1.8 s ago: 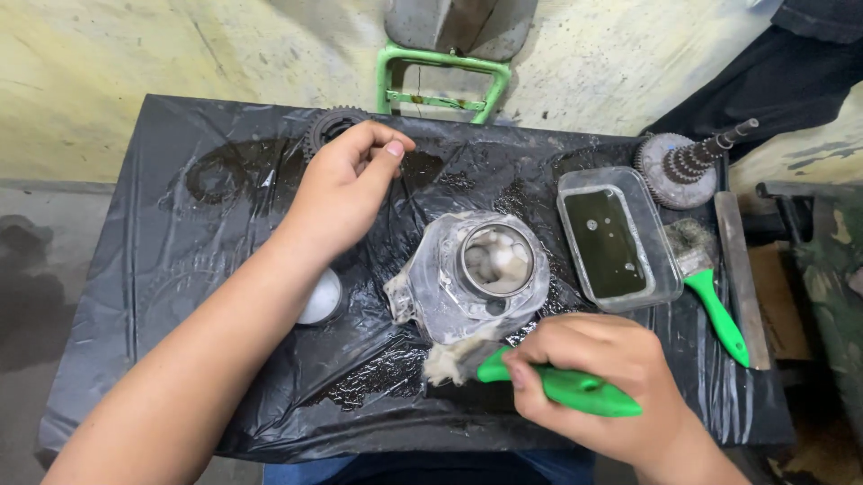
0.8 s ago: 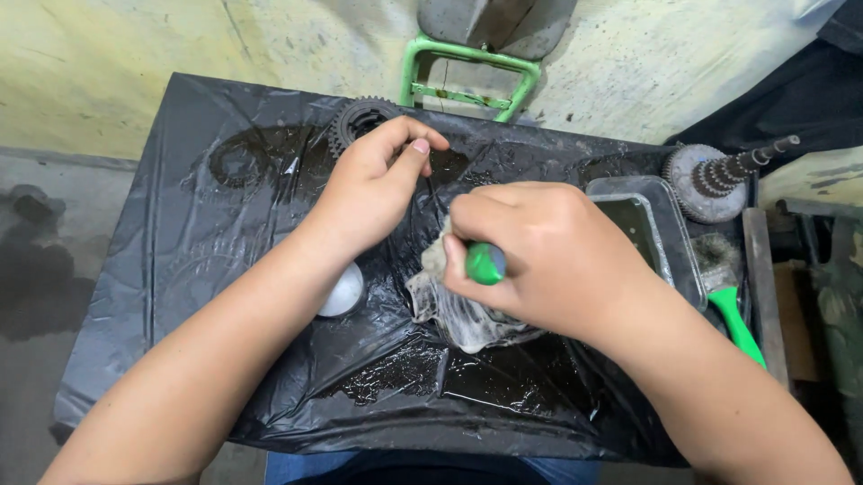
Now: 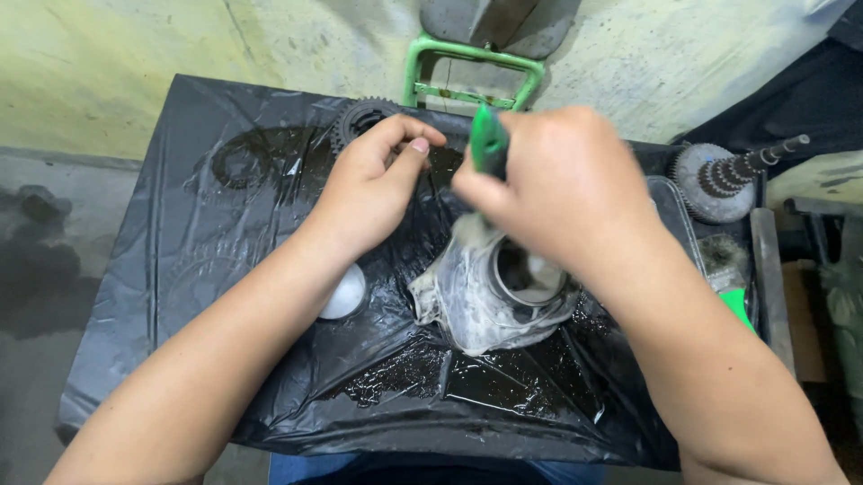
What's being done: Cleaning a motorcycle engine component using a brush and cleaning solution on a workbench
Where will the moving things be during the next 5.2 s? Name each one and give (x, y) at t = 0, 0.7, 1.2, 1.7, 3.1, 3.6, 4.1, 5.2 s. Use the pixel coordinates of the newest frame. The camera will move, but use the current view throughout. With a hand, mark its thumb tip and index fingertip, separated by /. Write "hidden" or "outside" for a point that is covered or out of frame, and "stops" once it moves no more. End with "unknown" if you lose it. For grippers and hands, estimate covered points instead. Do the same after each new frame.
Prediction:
green-handled paintbrush with pale soapy bristles: (485, 172) (514, 163) (604, 158) (662, 218) (450, 263) (527, 397) (669, 291) (478, 284)
left hand: (422, 145)/(440, 146) (431, 144)/(445, 148) (431, 149)/(446, 151) (428, 145)/(442, 151) (392, 121)/(417, 118) (394, 121)/(416, 129) (406, 114)/(423, 124) (394, 123)/(414, 125)
right hand: (468, 157)/(513, 178) (487, 137)/(546, 176) (577, 124)/(585, 165) (634, 193)/(635, 226) (387, 264)/(417, 296) (491, 393)/(550, 411) (657, 260)/(642, 289) (430, 269)/(476, 303)

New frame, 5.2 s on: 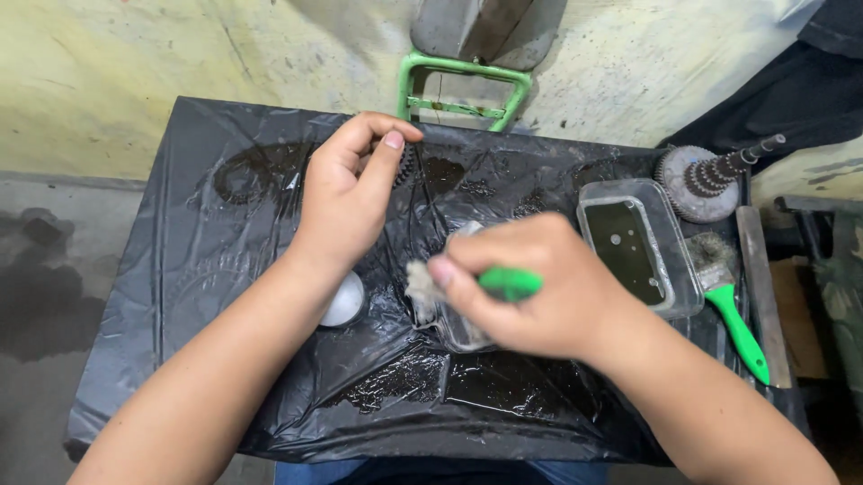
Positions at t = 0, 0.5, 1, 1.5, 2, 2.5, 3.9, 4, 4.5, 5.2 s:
green-handled paintbrush with pale soapy bristles: (483, 283) (623, 264) (528, 182) (513, 309) (646, 249) (522, 192) (597, 202) (617, 214) (632, 223) (698, 242)
left hand: (397, 136)/(416, 138) (400, 132)/(418, 138) (385, 136)/(390, 109) (418, 167)/(414, 142) (424, 172)/(431, 163) (412, 153)/(424, 150) (410, 150)/(427, 149) (411, 150)/(429, 152) (418, 156)/(432, 153) (421, 158)/(434, 161)
right hand: (437, 270)/(482, 302) (599, 226)/(598, 266) (500, 143)/(520, 197) (472, 298)/(540, 328) (634, 198)/(618, 233) (496, 149)/(520, 208) (609, 150)/(581, 192) (604, 158)/(587, 206) (640, 165)/(611, 213) (758, 185)/(697, 236)

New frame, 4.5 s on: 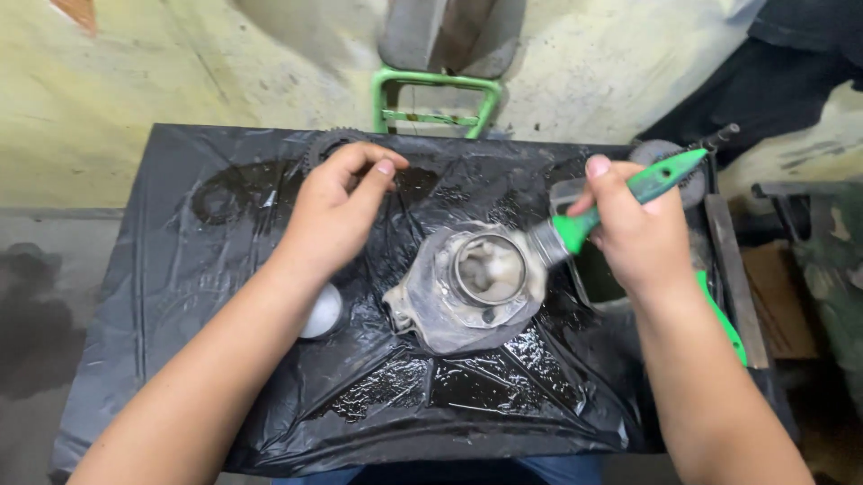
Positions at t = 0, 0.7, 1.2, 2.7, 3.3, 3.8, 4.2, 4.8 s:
green-handled paintbrush with pale soapy bristles: (596, 217) (654, 230) (607, 253) (628, 229) (616, 270) (615, 282) (638, 280) (673, 239)
right hand: (598, 161)/(576, 208) (702, 173)/(653, 225) (653, 224)/(597, 241) (655, 188)/(632, 219) (626, 240)/(603, 262) (624, 254)/(605, 281) (668, 250)/(637, 272) (713, 214)/(701, 222)

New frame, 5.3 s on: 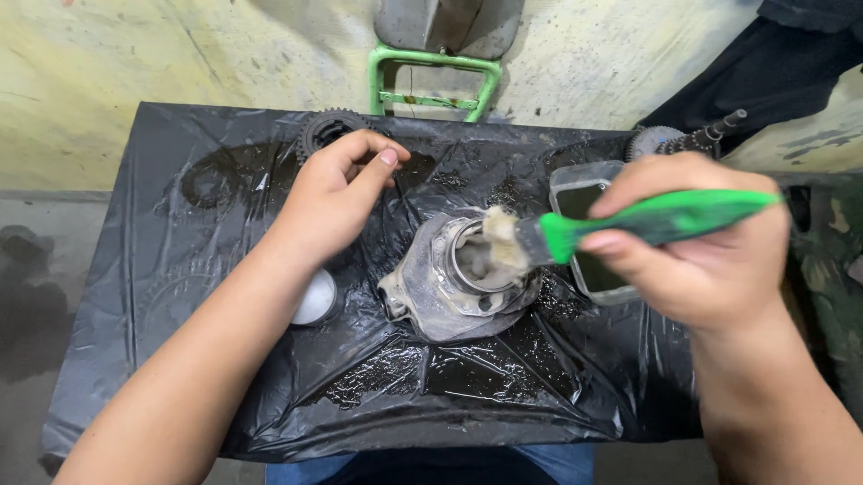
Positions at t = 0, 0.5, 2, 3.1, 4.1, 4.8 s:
green-handled paintbrush with pale soapy bristles: (600, 232) (525, 237) (529, 243) (583, 223) (563, 244) (662, 219)
left hand: (392, 155)/(406, 159) (394, 159)/(406, 160) (456, 174)/(466, 168) (428, 159)/(443, 156) (430, 162)/(444, 158) (431, 164)/(445, 164)
right hand: (583, 242)/(597, 206) (493, 250)/(518, 229) (547, 262)/(530, 246) (623, 217)/(590, 201) (571, 269)/(573, 259) (713, 181)/(700, 202)

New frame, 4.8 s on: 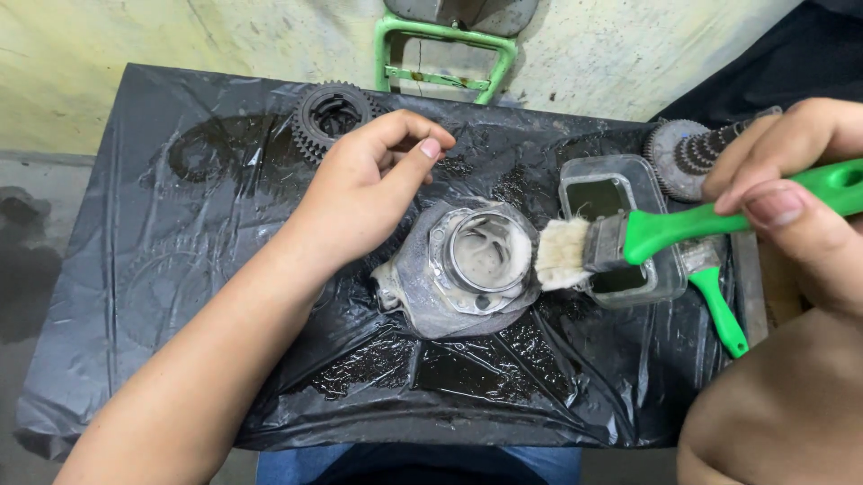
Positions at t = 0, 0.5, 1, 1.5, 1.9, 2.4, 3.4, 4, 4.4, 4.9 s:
green-handled paintbrush with pale soapy bristles: (688, 225) (621, 275) (581, 274) (581, 248) (622, 212) (592, 180) (541, 282) (543, 306) (528, 298) (589, 183)
right hand: (754, 187)/(733, 208) (621, 277)/(626, 273) (587, 289)/(592, 262) (603, 225)/(599, 227) (673, 177)/(641, 179) (619, 124)/(617, 150) (527, 282)/(562, 293) (539, 300)/(569, 321) (540, 297)/(554, 294) (647, 121)/(625, 129)

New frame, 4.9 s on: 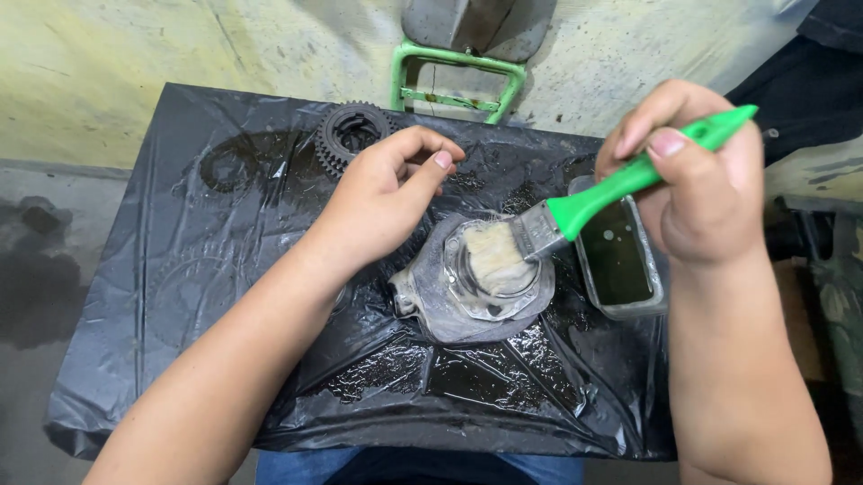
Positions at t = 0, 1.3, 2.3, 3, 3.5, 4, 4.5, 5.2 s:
green-handled paintbrush with pale soapy bristles: (596, 197) (612, 192) (614, 194) (595, 195) (609, 222) (598, 202) (599, 243) (592, 203)
left hand: (445, 160)/(459, 160) (448, 133)/(459, 133) (445, 167)/(447, 172) (445, 168)/(448, 173) (444, 169)/(447, 173) (449, 172)/(449, 176) stops
right hand: (649, 141)/(629, 148) (604, 181)/(601, 182) (594, 186)/(586, 201) (577, 187)/(572, 197) (587, 219)/(576, 231) (581, 198)/(575, 199) (578, 235)/(564, 248) (575, 185)/(561, 199)

